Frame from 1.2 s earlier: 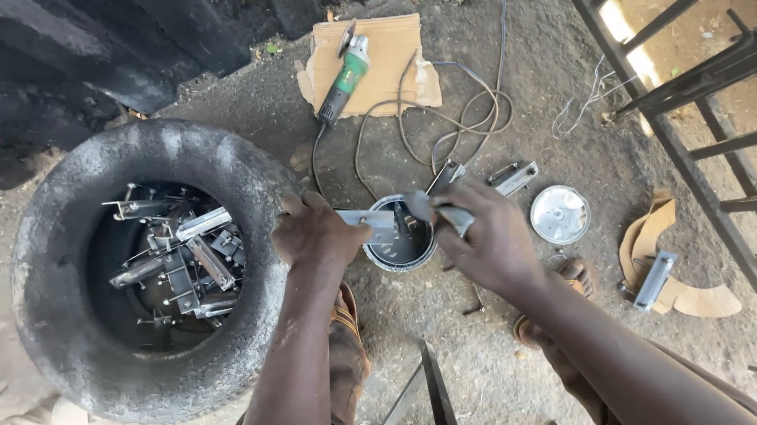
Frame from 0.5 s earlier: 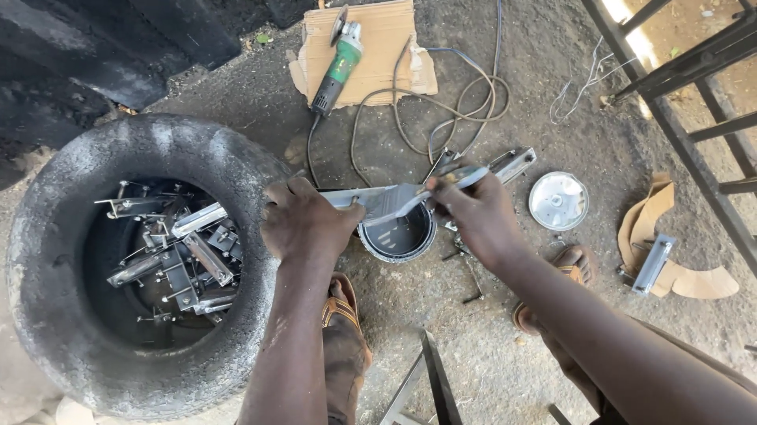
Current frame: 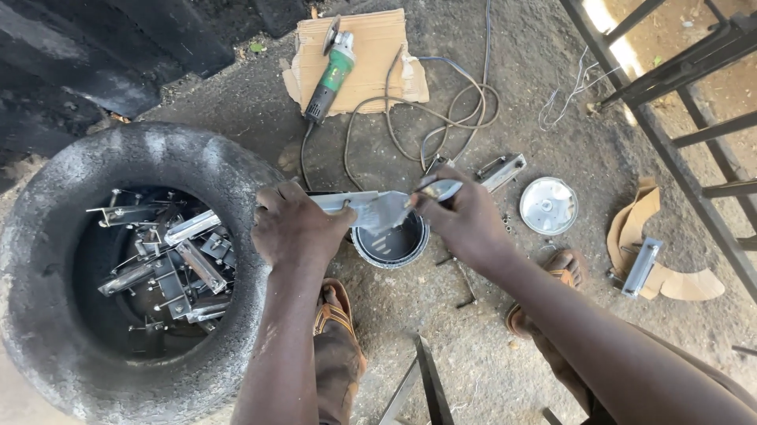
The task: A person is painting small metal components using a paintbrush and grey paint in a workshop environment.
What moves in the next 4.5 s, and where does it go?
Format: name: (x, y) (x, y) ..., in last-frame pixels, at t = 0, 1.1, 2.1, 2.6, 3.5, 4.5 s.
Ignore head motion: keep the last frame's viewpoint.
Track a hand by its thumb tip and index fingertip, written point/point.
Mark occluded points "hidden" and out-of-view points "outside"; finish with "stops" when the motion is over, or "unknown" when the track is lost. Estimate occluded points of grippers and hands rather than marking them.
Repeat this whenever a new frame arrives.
grey-coated paintbrush: (408, 203) (447, 180) (455, 167) (479, 142) (454, 183) (481, 182)
grey metal angle bracket: (336, 207) (333, 207) (341, 181) (364, 206) (354, 200) (357, 186)
left hand: (352, 202)/(290, 196) (349, 198)/(290, 199) (353, 187)/(299, 193) (372, 213)/(324, 195) (371, 203)/(315, 191) (377, 195)/(326, 168)
right hand: (438, 192)/(433, 188) (446, 181)/(459, 181) (466, 161)/(460, 161) (499, 134)/(493, 131) (465, 179)/(455, 174) (487, 168)/(479, 167)

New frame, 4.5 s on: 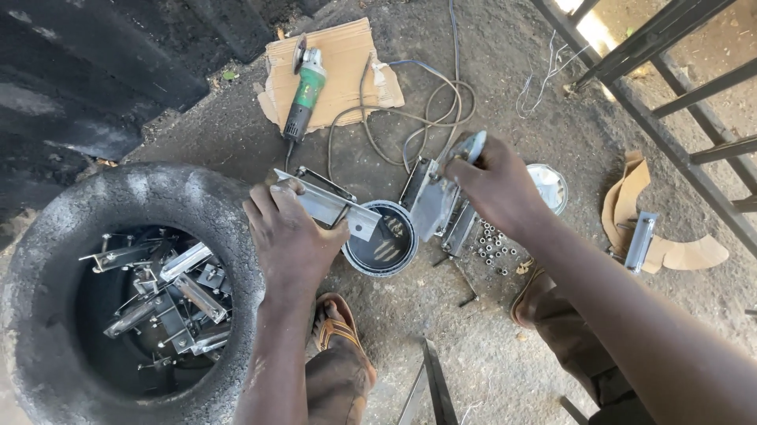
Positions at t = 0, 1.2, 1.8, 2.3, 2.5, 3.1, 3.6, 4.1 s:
grey-coated paintbrush: (448, 185) (467, 157) (461, 205) (457, 230) (518, 187) (475, 235) (461, 237) (457, 243)
grey metal angle bracket: (329, 205) (355, 244) (367, 218) (362, 197) (372, 190) (376, 207) stops
U-shaped metal strip with two bolts: (462, 275) (462, 275) (463, 274) (474, 227) (483, 186) (430, 202) (411, 208) (406, 213)
left hand: (351, 211)/(295, 192) (363, 243)/(327, 252) (360, 225)/(360, 240) (352, 182)/(362, 221) (345, 182)/(374, 222) (356, 191)/(367, 235) (350, 192)/(363, 237) (351, 197)/(359, 238)
right hand: (452, 172)/(446, 171) (465, 171)/(457, 177) (453, 282)/(464, 283) (457, 238)/(459, 221) (481, 176)/(481, 171) (434, 206)/(430, 206) (417, 212)/(420, 215) (411, 219)/(412, 220)

